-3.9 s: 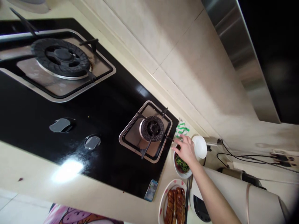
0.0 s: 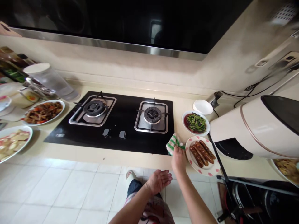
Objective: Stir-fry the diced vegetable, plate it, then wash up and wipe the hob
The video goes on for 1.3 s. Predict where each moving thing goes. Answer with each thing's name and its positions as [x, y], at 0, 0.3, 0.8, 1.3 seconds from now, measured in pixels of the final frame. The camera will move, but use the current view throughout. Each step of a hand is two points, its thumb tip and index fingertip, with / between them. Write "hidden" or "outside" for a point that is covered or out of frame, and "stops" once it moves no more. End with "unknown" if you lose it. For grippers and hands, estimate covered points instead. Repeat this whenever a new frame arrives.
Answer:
green and white striped cloth: [174, 144] [162, 156] [168, 156] [109, 149]
left hand: [163, 169]/[168, 173] [166, 166]/[172, 168] [150, 171]/[156, 170] [101, 165]/[108, 165]
right hand: [178, 151]/[175, 146] [165, 165]/[163, 158] [172, 165]/[170, 157] [113, 160]/[112, 152]

